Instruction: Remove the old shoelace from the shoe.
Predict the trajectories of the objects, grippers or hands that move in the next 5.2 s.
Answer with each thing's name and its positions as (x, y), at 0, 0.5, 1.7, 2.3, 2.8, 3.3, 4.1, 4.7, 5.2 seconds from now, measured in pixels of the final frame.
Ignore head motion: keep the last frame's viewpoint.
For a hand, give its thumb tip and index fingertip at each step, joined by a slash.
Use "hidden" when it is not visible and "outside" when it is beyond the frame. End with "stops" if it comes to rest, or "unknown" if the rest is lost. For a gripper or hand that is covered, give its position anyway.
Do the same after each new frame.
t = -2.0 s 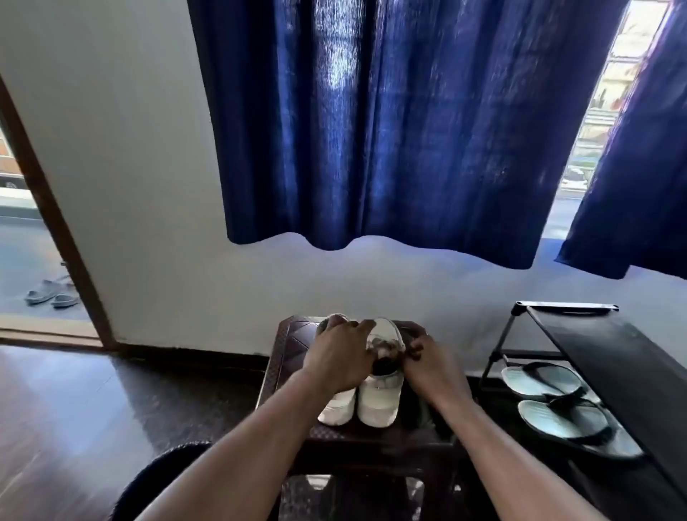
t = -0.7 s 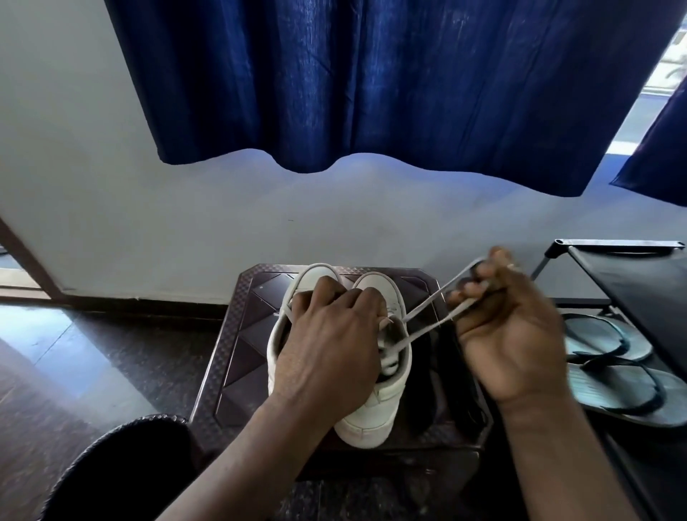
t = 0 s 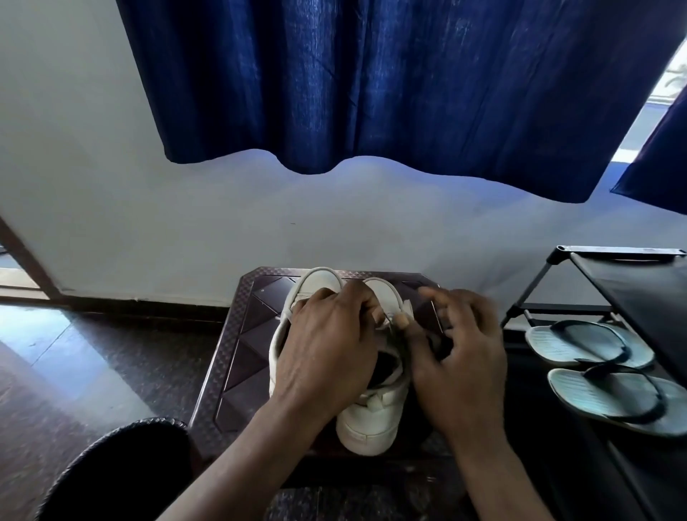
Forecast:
white sneaker: (381, 367) (372, 368) (369, 374) (370, 375) (371, 377) (369, 375) (368, 377) (369, 381) (370, 383)
white shoelace: (399, 318) (381, 321) (352, 324) (378, 331) (370, 327) (358, 334) (337, 325) (363, 351) (374, 331)
left hand: (368, 309)/(375, 311) (359, 303)/(362, 284) (349, 326)/(337, 325) (372, 325)/(361, 295) (354, 296)/(364, 312) (333, 314)/(332, 310) (274, 261)/(236, 205) (375, 328)/(351, 341) (379, 333)/(344, 342)
right hand: (405, 318)/(421, 294) (398, 340)/(411, 337) (394, 336)/(406, 330) (392, 336)/(405, 326) (390, 335)/(404, 325) (390, 336)/(399, 325) (377, 337)/(372, 325) (371, 339)/(374, 329) (369, 337)/(373, 336)

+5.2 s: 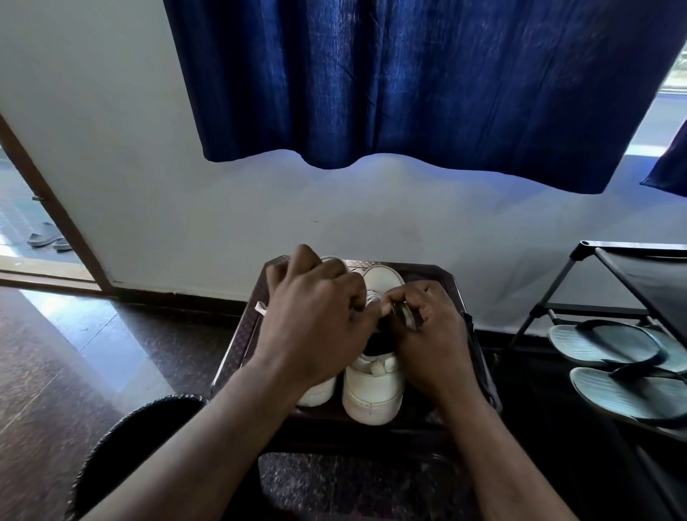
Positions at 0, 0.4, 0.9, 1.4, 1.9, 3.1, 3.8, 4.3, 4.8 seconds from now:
white sneaker: (376, 349) (380, 346) (375, 347) (374, 346) (378, 346) (376, 352) (382, 347) (376, 351) (357, 348)
white shoelace: (382, 304) (395, 296) (376, 298) (378, 298) (408, 304) (399, 301) (436, 340) (387, 308) (359, 304)
left hand: (384, 301)/(352, 310) (361, 298)/(344, 319) (356, 295)/(343, 315) (353, 296)/(343, 317) (357, 294)/(343, 315) (375, 299)/(382, 284) (375, 301)/(387, 293) (375, 299)/(380, 297) (347, 297)/(357, 293)
right hand: (378, 310)/(379, 306) (422, 295)/(422, 294) (385, 296)/(387, 295) (378, 299)/(382, 287) (462, 272)/(460, 274) (392, 315)/(392, 280) (453, 282)/(461, 277) (394, 312)/(403, 305) (380, 309)/(385, 305)

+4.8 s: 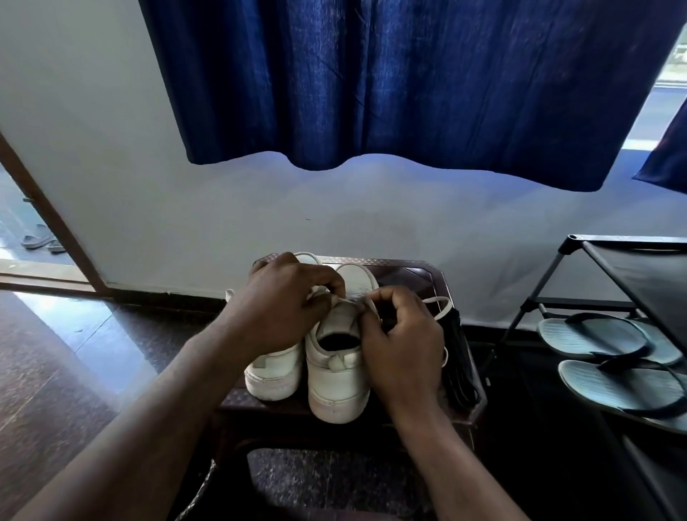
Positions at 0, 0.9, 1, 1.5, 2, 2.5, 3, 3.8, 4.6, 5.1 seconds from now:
white shoelace: (343, 300) (346, 290) (353, 290) (348, 291) (329, 287) (323, 294) (336, 276) (329, 292) (345, 297) (344, 302)
left hand: (331, 294)/(342, 289) (348, 283)/(343, 280) (344, 274)/(342, 279) (337, 272)/(332, 277) (322, 282)/(308, 286) (326, 234)/(307, 238) (313, 240)/(317, 252) (296, 259)/(307, 254) (330, 288)/(325, 284) (323, 290)/(322, 298)
right hand: (365, 305)/(370, 300) (371, 301)/(376, 303) (372, 303)/(375, 305) (372, 300)/(377, 304) (371, 300)/(380, 303) (369, 303)/(379, 304) (367, 304)/(375, 303) (370, 302)/(377, 298) (368, 311)/(351, 294) (341, 316)/(350, 312)

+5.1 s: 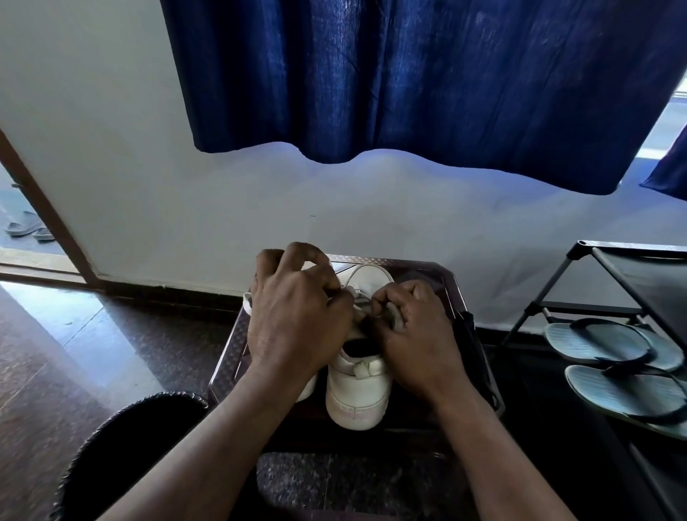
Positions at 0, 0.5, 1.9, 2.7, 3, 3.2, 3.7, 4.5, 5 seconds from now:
white shoelace: (363, 303) (397, 293) (397, 284) (410, 282) (383, 293) (395, 294) (399, 305) (383, 300) (373, 303)
left hand: (342, 290)/(340, 298) (344, 291)/(340, 293) (343, 293)/(343, 294) (345, 291)/(343, 292) (345, 295)/(343, 293) (342, 293)/(340, 293) (356, 293)/(366, 285) (360, 291)/(362, 288) (353, 279)/(364, 279)
right hand: (360, 318)/(369, 314) (431, 276)/(422, 278) (420, 270)/(413, 280) (446, 265)/(429, 272) (377, 290)/(373, 281) (418, 269)/(405, 285) (417, 295)/(425, 296) (393, 311)/(403, 305) (399, 316)/(409, 310)

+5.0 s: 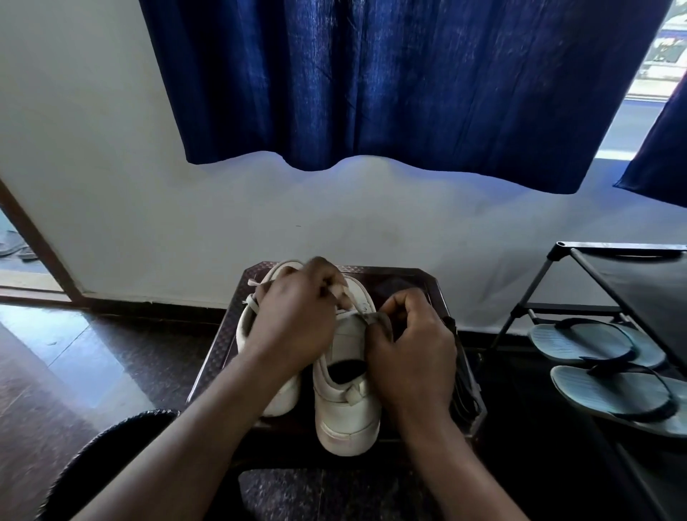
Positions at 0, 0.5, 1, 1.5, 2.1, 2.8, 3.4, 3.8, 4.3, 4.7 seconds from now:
white shoelace: (350, 312) (353, 299) (334, 282) (358, 316) (361, 317) (360, 316) (366, 313) (360, 306) (358, 313) (326, 308)
left hand: (330, 289)/(340, 288) (341, 270)/(345, 276) (314, 246)/(322, 259) (344, 310)/(347, 309) (361, 301)/(354, 305) (352, 306)/(358, 293) (355, 292)/(352, 296) (343, 288)/(348, 293) (331, 294)/(333, 295) (287, 273)/(293, 267)
right hand: (377, 323)/(386, 317) (376, 326)/(386, 318) (374, 325)/(385, 317) (370, 319)/(382, 317) (368, 315)/(383, 318) (370, 321)/(383, 318) (370, 317)/(382, 319) (373, 324)/(381, 317) (382, 319)/(386, 310) (383, 320)/(368, 310)

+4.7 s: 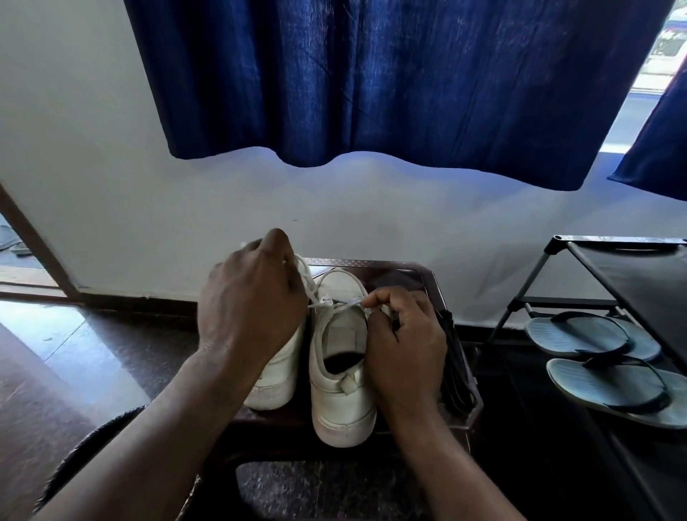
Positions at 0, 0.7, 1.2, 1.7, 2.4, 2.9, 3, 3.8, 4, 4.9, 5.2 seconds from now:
white shoelace: (322, 301) (333, 301) (335, 300) (346, 301) (355, 301) (346, 304) (348, 305) (342, 304) (352, 295) (381, 290) (362, 304)
left hand: (282, 266)/(289, 259) (316, 295)/(301, 316) (315, 290)/(304, 305) (318, 290)/(310, 301) stops
right hand: (379, 313)/(364, 302) (355, 315)/(333, 292) (345, 309)/(342, 309) (366, 285)/(359, 298) (376, 288)/(374, 303) (358, 290)/(365, 299) (348, 306)/(361, 303) (350, 306)/(349, 307) (380, 282)/(370, 293) (439, 263)/(434, 271) (392, 269)/(395, 285)

